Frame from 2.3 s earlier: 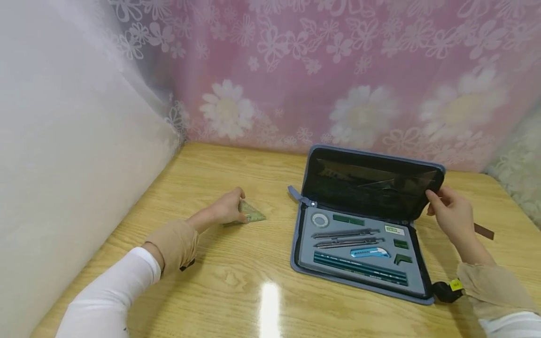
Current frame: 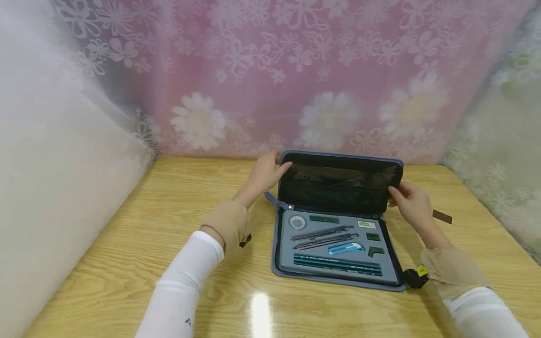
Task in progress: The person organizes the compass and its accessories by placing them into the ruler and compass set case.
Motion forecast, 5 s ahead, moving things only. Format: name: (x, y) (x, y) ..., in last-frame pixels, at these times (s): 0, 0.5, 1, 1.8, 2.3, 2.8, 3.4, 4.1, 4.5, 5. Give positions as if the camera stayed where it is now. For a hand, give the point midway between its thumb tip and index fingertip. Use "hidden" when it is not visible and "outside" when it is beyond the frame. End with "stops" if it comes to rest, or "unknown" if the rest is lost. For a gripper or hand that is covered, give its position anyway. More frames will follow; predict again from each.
blue zippered compass set case: (338, 223) (335, 221) (336, 220) (336, 220) (335, 220) (336, 219) (336, 220) (336, 220) (334, 221) (337, 239)
brown straight ruler: (441, 217) (441, 217) (441, 217) (438, 216) (399, 177) (351, 177) (347, 179) hidden hidden hidden
left hand: (293, 158) (286, 169) (287, 168) (286, 168) (286, 169) (286, 170) (286, 170) (286, 170) (289, 160) (287, 208)

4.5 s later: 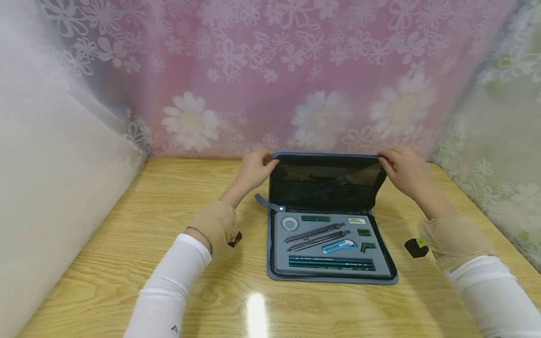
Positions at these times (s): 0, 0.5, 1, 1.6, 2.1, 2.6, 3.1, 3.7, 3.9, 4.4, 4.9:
blue zippered compass set case: (328, 219) (331, 237) (329, 243) (324, 238) (309, 226) stops
left hand: (283, 160) (282, 207) (278, 260) (277, 256) (264, 239) (260, 239) (267, 239) stops
right hand: (384, 156) (401, 204) (391, 251) (382, 250) (363, 236) (366, 204) (357, 200) (358, 202) (361, 205) (357, 203) (361, 214)

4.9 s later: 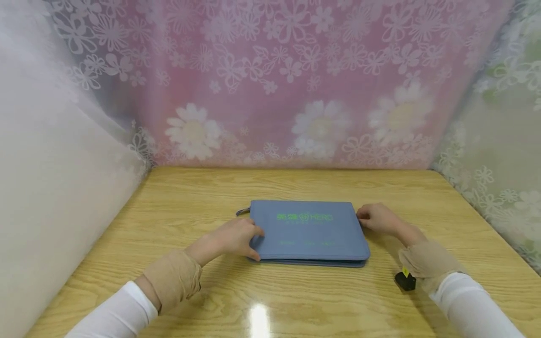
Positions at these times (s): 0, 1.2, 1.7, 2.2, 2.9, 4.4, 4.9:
right hand: (362, 220) (372, 246) (375, 259) (371, 265) (365, 269) (319, 266) (312, 267)

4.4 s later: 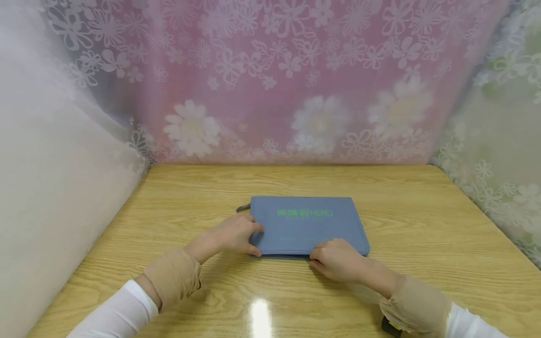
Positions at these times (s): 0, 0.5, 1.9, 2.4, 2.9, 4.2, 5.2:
left hand: (268, 244) (268, 244) (260, 241) (259, 241) (260, 240) (260, 204) (261, 217)
right hand: (318, 264) (311, 264) (285, 263) (272, 263) (264, 262) (315, 270) (339, 248)

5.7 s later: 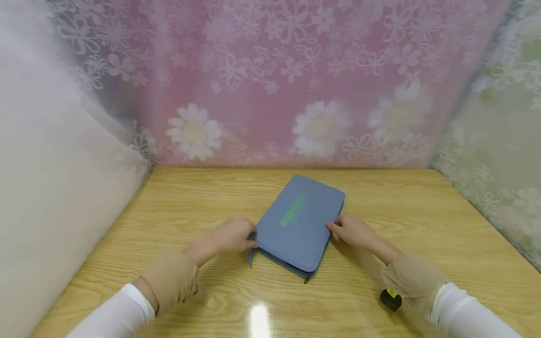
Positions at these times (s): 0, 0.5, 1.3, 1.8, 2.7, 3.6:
blue zippered compass set case: (301, 224) (297, 217) (296, 214) (297, 214) (297, 214) hidden
left hand: (261, 242) (272, 251) stops
right hand: (338, 231) (328, 211) (339, 254) (341, 259) (318, 263) unknown

